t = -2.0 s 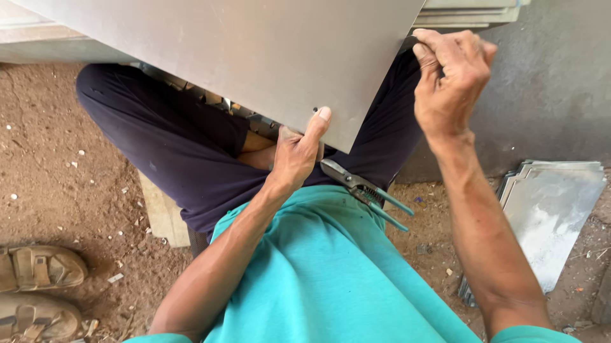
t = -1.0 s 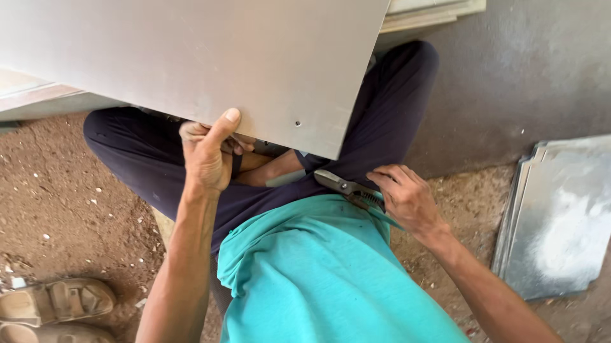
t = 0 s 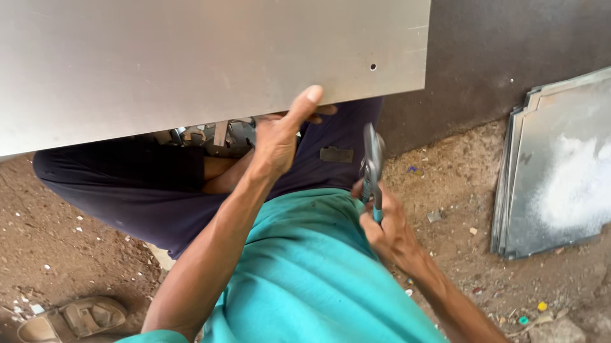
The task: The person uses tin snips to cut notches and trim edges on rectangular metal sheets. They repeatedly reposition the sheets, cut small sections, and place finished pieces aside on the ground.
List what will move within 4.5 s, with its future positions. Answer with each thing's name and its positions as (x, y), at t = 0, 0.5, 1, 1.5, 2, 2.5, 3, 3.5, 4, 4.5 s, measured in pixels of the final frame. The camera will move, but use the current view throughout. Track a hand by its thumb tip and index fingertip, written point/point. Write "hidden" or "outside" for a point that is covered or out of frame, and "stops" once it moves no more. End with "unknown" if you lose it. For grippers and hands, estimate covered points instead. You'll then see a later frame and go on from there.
tin snips with teal handles: (372, 173) (371, 152) (367, 172) (257, 169) (232, 161) (217, 162) (214, 148) (271, 149) (213, 140) (197, 134)
large metal sheet with ring mark: (210, 57) (237, 70) (239, 84) (128, 102) (105, 116) (107, 97) (98, 99) (64, 98) (61, 110) (47, 131)
rectangular metal offcut: hidden hidden hidden hidden hidden (152, 170) (139, 179) hidden hidden hidden
left hand: (318, 96)/(323, 92) (346, 104)/(349, 100) (317, 109)/(317, 111) (156, 180)/(157, 172) (148, 186)/(155, 185) (161, 180)/(166, 181) (148, 187)/(151, 185) (139, 168)/(137, 153) (113, 190)/(113, 164) (84, 200)/(91, 177)
right hand: (372, 219)/(362, 202) (360, 214)/(351, 200) (361, 223)/(353, 218) (288, 211)/(279, 192) (264, 193)/(262, 190) (241, 187)/(242, 183) (247, 171)/(249, 169) (303, 172)/(300, 174) (259, 162)/(245, 156) (236, 142)/(236, 140)

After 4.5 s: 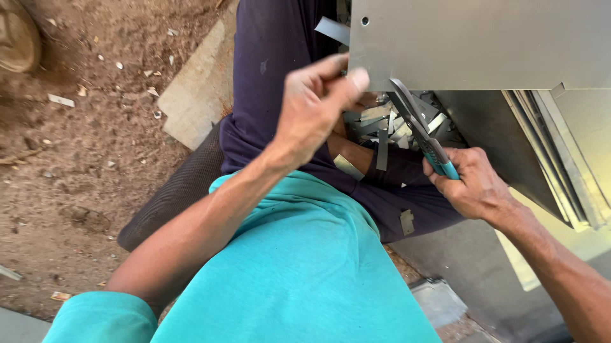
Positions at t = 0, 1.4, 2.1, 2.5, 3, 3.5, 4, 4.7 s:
tin snips with teal handles: (422, 133) (437, 218) (417, 180) (407, 171) (358, 209) (359, 193) (358, 230) (358, 230)
large metal sheet with ring mark: (482, 43) (522, 131) (499, 98) (491, 90) (500, 68) outside outside (556, 133)
left hand: (364, 72)/(365, 50) (474, 199)/(466, 195) (423, 136)/(420, 133) (423, 121)/(409, 124) (440, 142)/(435, 123) (443, 123)/(429, 118) outside (453, 175)/(430, 182)
right hand: (438, 179)/(432, 174) (401, 236)/(395, 227) (404, 223)/(398, 211) (403, 213)/(397, 209) (359, 251)/(362, 247) (350, 217)/(356, 214) (414, 198)/(407, 200) (447, 276)/(441, 273)

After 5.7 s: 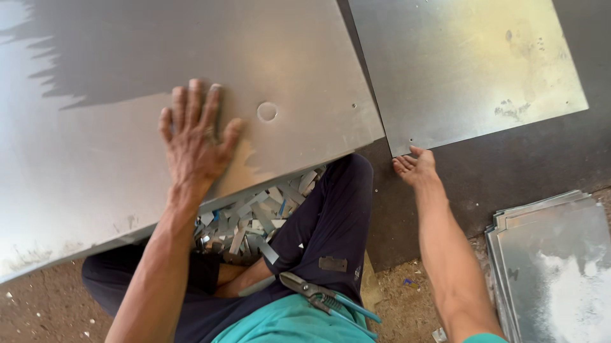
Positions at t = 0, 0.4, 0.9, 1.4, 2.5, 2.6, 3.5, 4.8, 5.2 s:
large metal sheet with ring mark: (177, 110) (350, 123) stops
large plain metal sheet: (468, 67) (480, 71) (543, 92) (525, 202) (161, 153) (159, 167) (185, 189) (181, 201) (183, 209)
small dark notched marking gauge: (332, 264) (332, 264) (332, 264) (332, 264) (332, 264) (332, 264) (347, 201) (310, 204) (308, 221)
left hand: (245, 123)/(217, 84) (248, 122)/(236, 99) (449, 142)/(432, 148) (474, 184)/(476, 168) (173, 259)/(172, 266) (158, 263)/(157, 267) (245, 213)/(275, 183) (256, 215)/(277, 182) (272, 230)/(275, 225)
right hand: (411, 146)/(401, 153) (430, 133)/(420, 137) outside/(607, 198) outside/(506, 334) (390, 209)/(397, 196) (369, 200)/(374, 187) (352, 211)/(355, 201) (303, 211)/(306, 201) (348, 275)/(346, 244)

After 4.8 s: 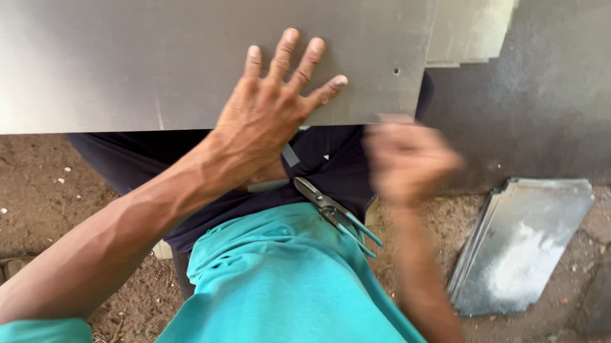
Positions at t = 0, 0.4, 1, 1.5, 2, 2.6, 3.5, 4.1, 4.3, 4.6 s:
tin snips with teal handles: (334, 212) (334, 212) (364, 180) (283, 172) (314, 153) (321, 166) (315, 157) (362, 173) (372, 190) (407, 169)
large plain metal sheet: (210, 62) (213, 74) (193, 111) (168, 136) (181, 115) (192, 102) (185, 103) (167, 90) (174, 77) (177, 64)
small dark notched marking gauge: (393, 119) (355, 135) stops
narrow metal offcut strip: hidden hidden hidden hidden hidden hidden (329, 107) (352, 95) (363, 94) (376, 94)
left hand: (297, 114)/(343, 77) (332, 138)/(325, 132) (176, 180)/(177, 162) (211, 198)/(216, 183) (216, 155)/(227, 147) (292, 121)/(296, 118) (291, 142)/(289, 147) (322, 114)/(323, 101) (361, 94)/(351, 76) (283, 103)/(294, 91)
right hand: (368, 125)/(377, 114) (364, 206)/(371, 175) (393, 202)/(386, 192) (340, 194)/(321, 184) (342, 206)/(329, 186) (308, 222)/(300, 201) (296, 199)/(295, 195) (360, 211)/(362, 212) (356, 231)/(355, 223) (378, 213)/(371, 203)

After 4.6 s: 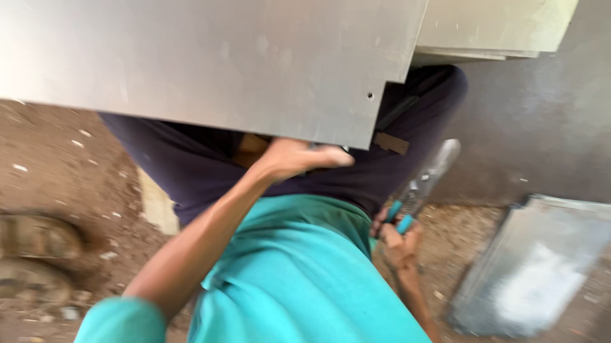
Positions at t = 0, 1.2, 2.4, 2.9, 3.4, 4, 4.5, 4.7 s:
tin snips with teal handles: (420, 189) (380, 176) (316, 170) (338, 173) (350, 175) (352, 179) (363, 178) (347, 170)
large plain metal sheet: (215, 62) (270, 73) (232, 104) (215, 96) (230, 91) (226, 102) (228, 102) (235, 99)
left hand: (307, 110)/(318, 101) (384, 109)/(381, 114) (253, 176)/(248, 152) (218, 170)/(223, 160) (329, 123)/(337, 123) (307, 126)/(314, 128) (313, 126)/(320, 124) (335, 125)/(339, 122)
right hand: (386, 229)/(380, 219) (361, 220)/(352, 207) (350, 198)/(344, 192) (365, 212)/(349, 200) (331, 230)/(325, 214) (350, 234)/(343, 215) (362, 231)/(353, 217) (321, 229)/(317, 210)

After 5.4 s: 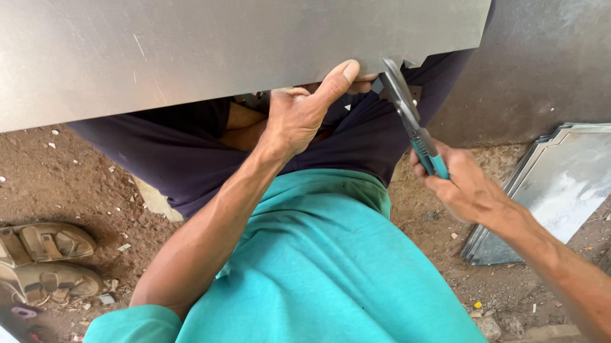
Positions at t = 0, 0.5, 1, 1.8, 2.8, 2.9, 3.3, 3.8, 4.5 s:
tin snips with teal handles: (412, 124) (377, 118) (407, 116) (385, 136) (387, 139) (386, 137) (393, 144) (367, 109) (338, 109)
large plain metal sheet: (229, 50) (213, 50) (217, 41) (216, 15) (198, 13) (192, 12) (232, 11) (208, 38) (199, 47)
left hand: (350, 71)/(356, 67) (358, 64)/(358, 52) (390, 46)/(386, 54) (413, 55)/(405, 46) (434, 68)/(432, 51) (413, 95)/(417, 58) (222, 86)/(236, 84) (270, 73)/(280, 66) (311, 50)/(318, 47)
right hand: (428, 180)/(419, 170) (358, 191)/(349, 166) (398, 165)/(402, 162) (389, 183)/(385, 179) (390, 179)/(385, 177) (391, 181)/(387, 176) (391, 183)/(383, 176) (398, 160)/(381, 147) (312, 187)/(306, 166)

